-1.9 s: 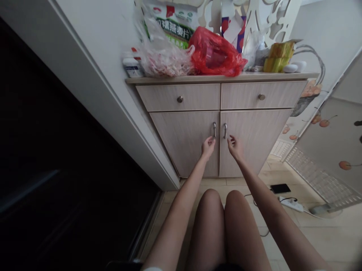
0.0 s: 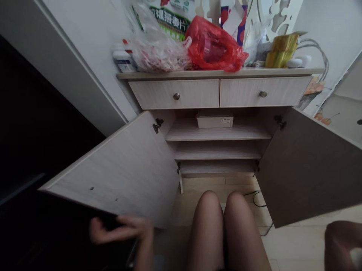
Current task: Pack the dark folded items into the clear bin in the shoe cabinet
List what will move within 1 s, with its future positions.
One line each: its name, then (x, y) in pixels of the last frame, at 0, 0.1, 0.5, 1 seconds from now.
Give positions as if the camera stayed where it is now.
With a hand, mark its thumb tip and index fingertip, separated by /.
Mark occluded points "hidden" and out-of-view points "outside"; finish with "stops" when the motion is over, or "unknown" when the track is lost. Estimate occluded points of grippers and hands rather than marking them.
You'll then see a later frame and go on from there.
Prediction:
white drawer box shell: (215, 120) (215, 120) (215, 120) (205, 123)
left hand: (130, 205)/(105, 205) (168, 183)/(151, 177) (211, 127)/(210, 119) (196, 130)/(196, 122)

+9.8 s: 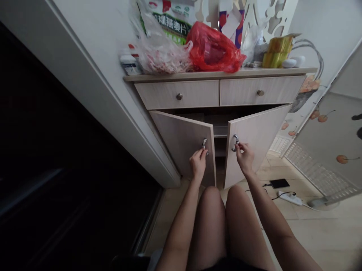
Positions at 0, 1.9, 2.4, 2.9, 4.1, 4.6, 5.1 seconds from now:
left cabinet door: (188, 147) (188, 141) (188, 141) (188, 141) (172, 156) (142, 166) (131, 160)
right cabinet door: (256, 142) (252, 138) (252, 138) hidden (270, 153) (299, 160) (308, 153)
left hand: (205, 150)/(206, 150) (212, 138)/(211, 148) (202, 125)/(207, 141) (215, 127)/(213, 133) (171, 171)/(170, 172) (123, 183)/(119, 192) (174, 153)/(169, 145)
right hand: (237, 144)/(235, 145) (224, 134)/(228, 143) (239, 122)/(236, 137) unknown

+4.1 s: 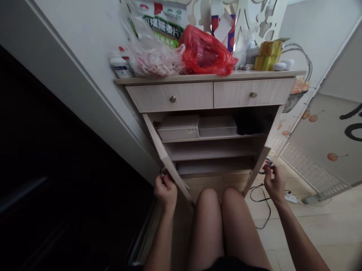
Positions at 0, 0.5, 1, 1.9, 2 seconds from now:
left cabinet door: (167, 160) (136, 172) (123, 166) stops
right cabinet door: (265, 154) (293, 160) (300, 153) stops
clear plastic bin: (217, 126) (217, 126) (217, 126) (220, 130) (220, 133)
left hand: (166, 175)/(165, 176) (115, 190)/(111, 199) (168, 157)/(163, 149) (204, 133)/(206, 135) (203, 140)/(206, 141)
right hand: (267, 168)/(265, 165) (313, 180)/(314, 185) (336, 183)/(345, 161) (236, 130)/(235, 132) (239, 136)/(238, 138)

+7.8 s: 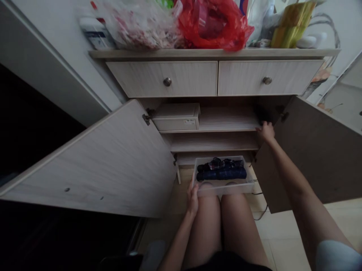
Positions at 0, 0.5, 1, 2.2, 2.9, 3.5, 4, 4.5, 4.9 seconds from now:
white drawer box shell: (176, 117) (176, 117) (176, 117) (176, 117) (178, 118) (182, 132) (185, 144) (186, 153) (189, 158)
clear plastic bin: hidden (222, 176) (223, 176) (222, 177) (223, 177) (225, 176) (252, 157) (248, 157) (248, 158)
dark patterned folded umbrella: (262, 116) (261, 117) hidden (223, 184) stops

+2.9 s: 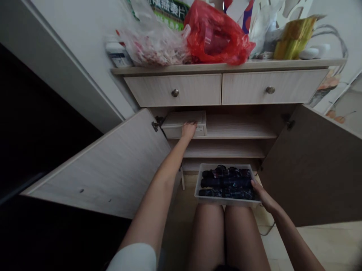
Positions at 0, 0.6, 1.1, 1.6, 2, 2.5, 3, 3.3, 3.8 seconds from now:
white drawer box shell: (184, 125) (188, 138) (191, 150) (191, 159) (194, 164) (211, 166) (222, 155) (220, 130) (220, 130)
clear plastic bin: (227, 185) (229, 184) (257, 165) (253, 165) (253, 167) (250, 167) hidden hidden hidden
right hand: (251, 179)/(243, 175) (252, 178)/(245, 175) (286, 169)/(281, 166) (279, 164)/(272, 161) (273, 160)/(265, 159) (250, 157)/(244, 157) (258, 142)/(237, 148) (253, 117)/(237, 121) (246, 131)/(247, 128)

